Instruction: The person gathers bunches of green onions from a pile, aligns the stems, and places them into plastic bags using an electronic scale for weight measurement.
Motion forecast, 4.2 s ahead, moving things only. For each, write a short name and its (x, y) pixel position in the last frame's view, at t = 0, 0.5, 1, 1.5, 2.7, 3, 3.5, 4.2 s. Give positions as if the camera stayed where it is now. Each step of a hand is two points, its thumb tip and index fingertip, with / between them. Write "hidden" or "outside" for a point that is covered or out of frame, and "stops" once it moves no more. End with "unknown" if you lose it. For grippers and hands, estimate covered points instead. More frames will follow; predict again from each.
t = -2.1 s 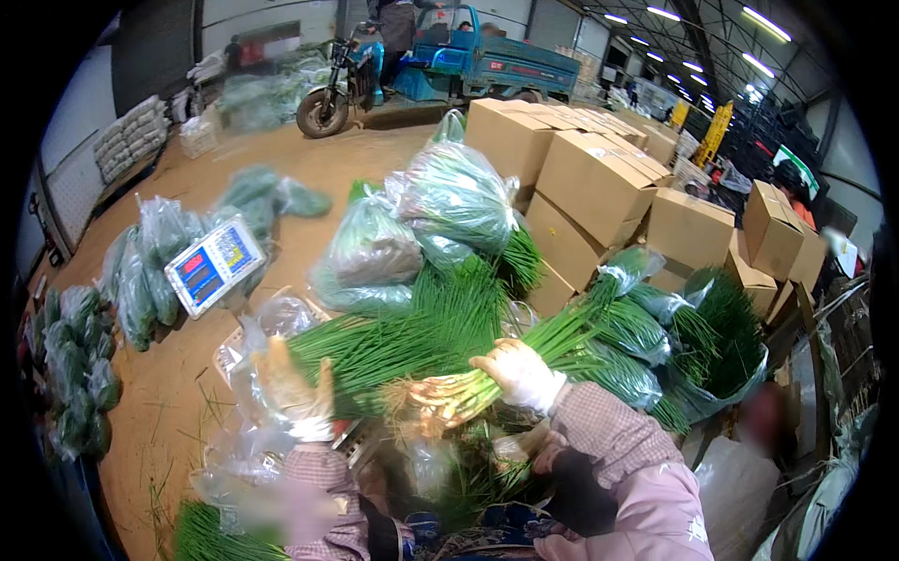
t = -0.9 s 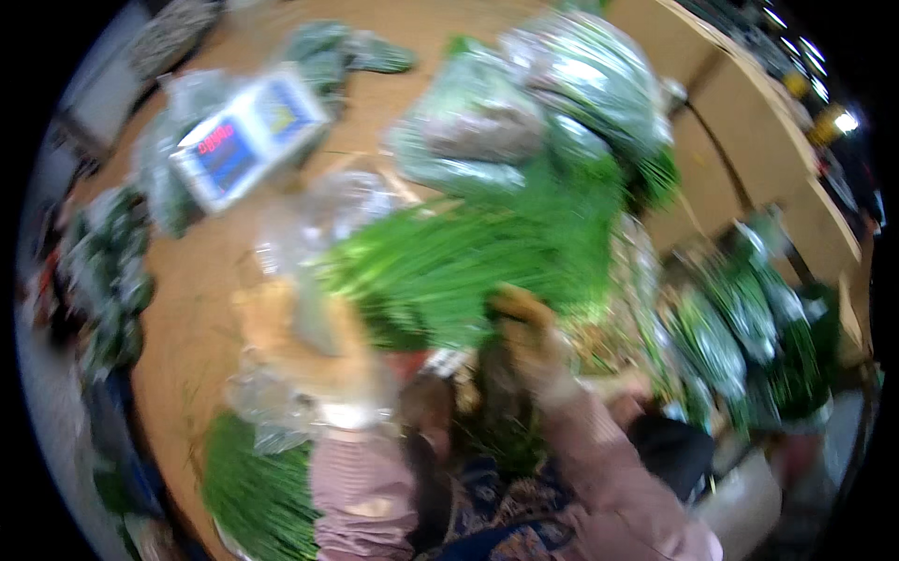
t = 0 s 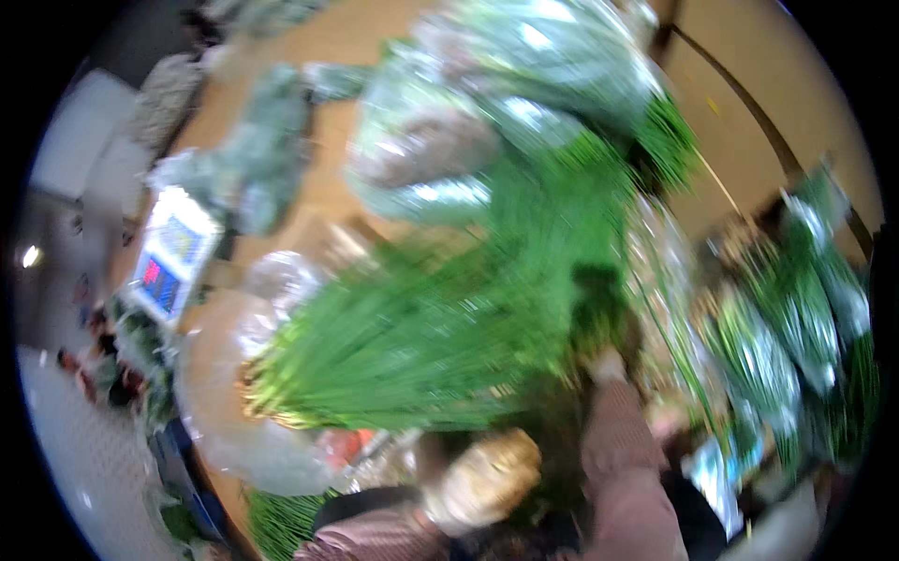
small bunch of green onions: (597, 302) (592, 289) (623, 329) (514, 413) (415, 429) (426, 421) (408, 436) (452, 471)
left hand: (529, 481)/(539, 467) (559, 475)/(559, 460) (546, 467)/(542, 458) (522, 513)/(538, 482) (482, 512)/(486, 500) (481, 503)/(490, 498) (468, 497)/(476, 484) (503, 543)/(512, 518)
right hand: (575, 358)/(591, 348) (591, 365)/(591, 363) (623, 388)/(606, 375) (528, 534)/(509, 517) (470, 435)/(502, 412) (487, 431)/(505, 422) (442, 478)/(449, 467) (535, 548)/(529, 526)

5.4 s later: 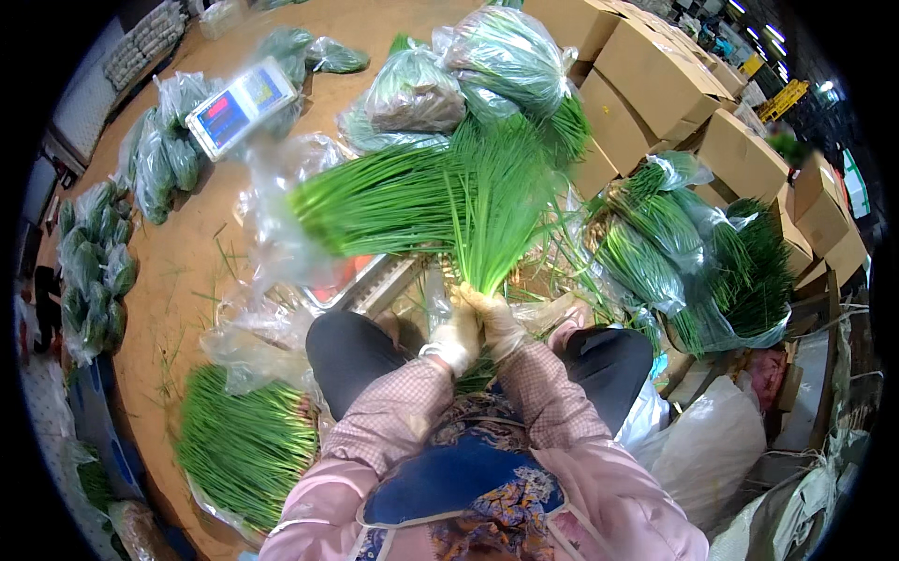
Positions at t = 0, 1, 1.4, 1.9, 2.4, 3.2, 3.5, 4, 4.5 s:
small bunch of green onions: (492, 231) (471, 243) (470, 235) (466, 221) (483, 200) (488, 177) (490, 182) (508, 229) (502, 192)
clear plastic bag: (284, 210) (284, 210) (284, 210) (284, 210) (284, 210) (284, 210) (284, 210) (284, 210) (267, 202)
left hand: (486, 335)/(469, 308) (474, 334)/(470, 324) (479, 327)/(473, 309) (477, 310)/(461, 299) (496, 299)/(483, 277) (492, 274)/(482, 252) (494, 276)/(478, 252) (503, 311)/(503, 304) (301, 199)/(245, 189)
right hand: (465, 289)/(460, 279) (512, 285)/(509, 277) (478, 271)/(490, 276) (479, 306)/(470, 297) (532, 284)/(516, 282) (489, 255)/(494, 238) (486, 265)/(487, 261) (508, 298)/(493, 237) (472, 202)/(466, 195)

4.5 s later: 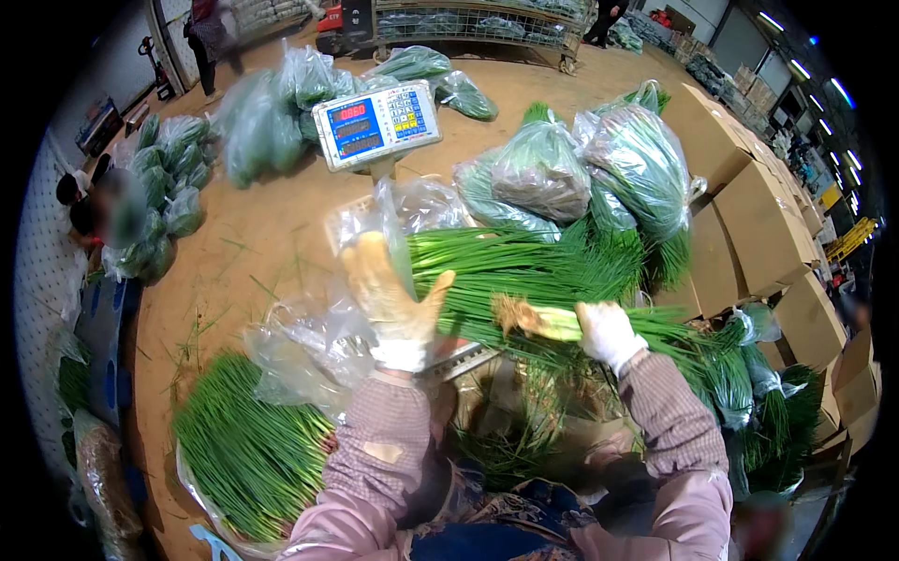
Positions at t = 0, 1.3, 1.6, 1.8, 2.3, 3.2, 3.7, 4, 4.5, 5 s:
large bundle of green onions: (485, 273) (485, 273) (485, 273) (485, 273) (485, 273) (434, 276) (511, 270) (530, 327) (449, 383) (490, 442)
clear plastic bag: (386, 245) (420, 253) (420, 253) (420, 253) (408, 261) (406, 271) (446, 209) (472, 192) (494, 276) (524, 303)
left hand: (437, 272)/(382, 237) (562, 388)/(559, 383) (548, 404)/(545, 389) (558, 359)/(553, 349) (431, 300)/(441, 320) (469, 383)/(462, 367) (408, 251)/(435, 268) (362, 168)/(374, 174) (392, 264)/(369, 282) (319, 23)/(331, 15)
right hand: (587, 327)/(584, 319) (578, 408)/(584, 396) (546, 400)/(550, 397) (613, 375)/(613, 365) (457, 317)/(452, 313) (435, 210)/(450, 191) (562, 219)/(553, 228) (577, 186)/(566, 204) (607, 214)/(596, 223) (577, 117)/(569, 127)

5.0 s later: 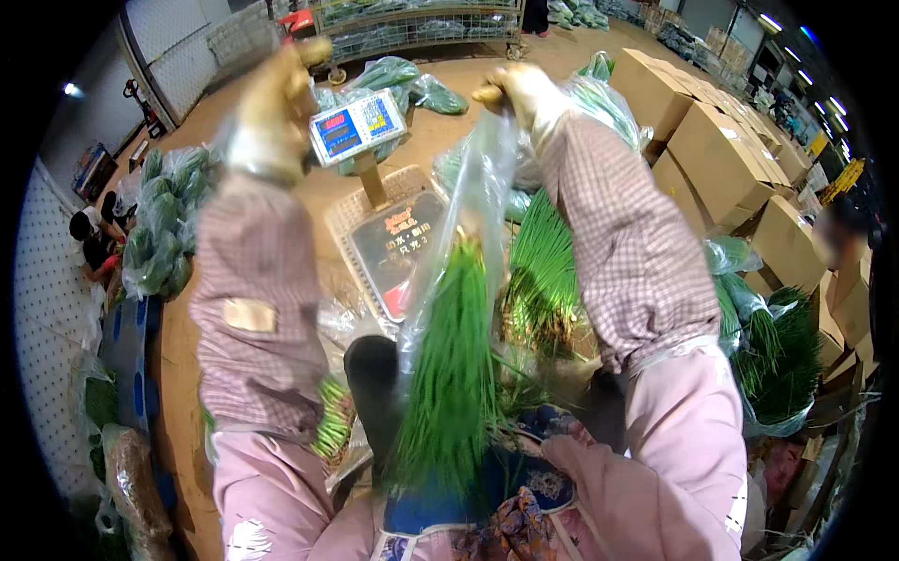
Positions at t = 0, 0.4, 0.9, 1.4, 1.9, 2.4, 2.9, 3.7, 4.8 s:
large bundle of green onions: (452, 351) (443, 340) (414, 342) (430, 333) (445, 343) (467, 292) (466, 383) (439, 374) (395, 330)
clear plastic bag: (461, 231) (448, 224) (416, 178) (404, 275) (411, 285) (436, 266) (425, 255) (381, 279) (392, 277)
left hand: (283, 68)/(288, 60) (398, 282)/(378, 279) (343, 132)/(348, 127) (315, 343)/(311, 334) (358, 341)/(353, 304) (409, 290)/(396, 242) (427, 312)/(413, 277) (434, 338)/(422, 324) (415, 367)/(415, 358)
right hand: (464, 84)/(462, 92) (496, 77)/(479, 89) (493, 33)/(479, 33) (537, 232)/(527, 225) (469, 316)/(462, 279) (420, 316)/(421, 284) (433, 266)/(421, 258) (400, 193)/(374, 189) (432, 358)/(426, 356)

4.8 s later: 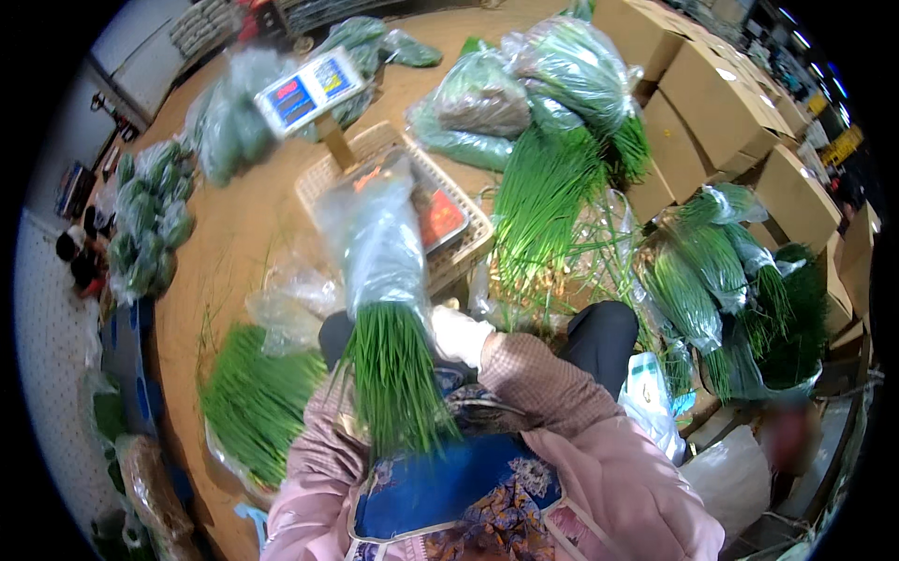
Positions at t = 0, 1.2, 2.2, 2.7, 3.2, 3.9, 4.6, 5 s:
large bundle of green onions: (386, 295) (420, 274) (437, 277) (335, 157) (433, 252) (441, 267) (418, 277) (420, 271)
clear plastic bag: (379, 238) (413, 223) (415, 206) (311, 135) (416, 203) (413, 233) stops
left hand: (410, 332)/(410, 322) (436, 287)/(430, 283) (423, 262)/(420, 256) (342, 129)/(332, 124) (392, 257)/(392, 245) (303, 311)/(317, 314) (409, 291)/(405, 278) (382, 271)/(380, 262)
right hand: (426, 322)/(420, 321) (473, 290)/(467, 286) (439, 255)/(444, 246) (375, 111)/(377, 107) (459, 233)/(455, 236) (531, 223)/(519, 223) (421, 284)/(422, 285) (448, 296)/(457, 292)

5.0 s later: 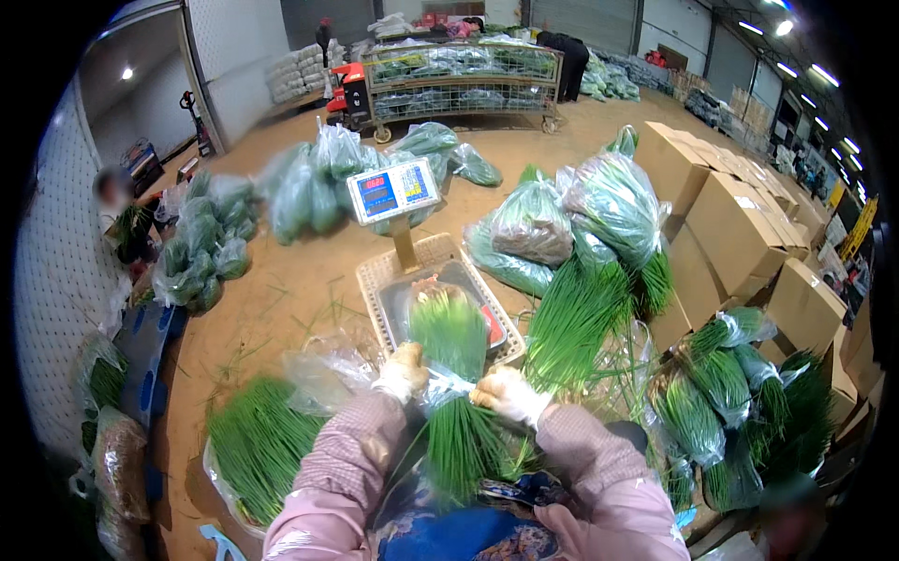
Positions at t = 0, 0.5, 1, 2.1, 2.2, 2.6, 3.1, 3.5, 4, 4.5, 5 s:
large bundle of green onions: (452, 372) (458, 375) (459, 368) (462, 364) (466, 364) (466, 369) (461, 372) (531, 395) (752, 340) (730, 342) (730, 342)
clear plastic bag: (449, 334) (453, 330) (457, 327) (456, 331) (460, 331) (460, 341) (457, 348) (526, 365) (770, 316) (744, 337) (744, 337)
left hand: (418, 366)/(418, 358) (433, 383)/(444, 383) (451, 389)/(444, 382) (461, 392)/(461, 385) (459, 386)/(461, 381) (468, 381)/(465, 381) (431, 370)/(452, 371) (474, 351)/(509, 347) (676, 369)/(682, 355) (549, 398)/(549, 402) (556, 399)/(558, 401)
right hand: (473, 395)/(481, 394) (468, 381)/(455, 378) (449, 390)/(444, 383) (469, 394)/(472, 389) (474, 395)/(474, 390) (482, 437)/(483, 436) (461, 441)/(492, 423) (546, 455)/(556, 433) (710, 383)/(732, 381) (700, 376)/(699, 374) (598, 529)/(613, 536)

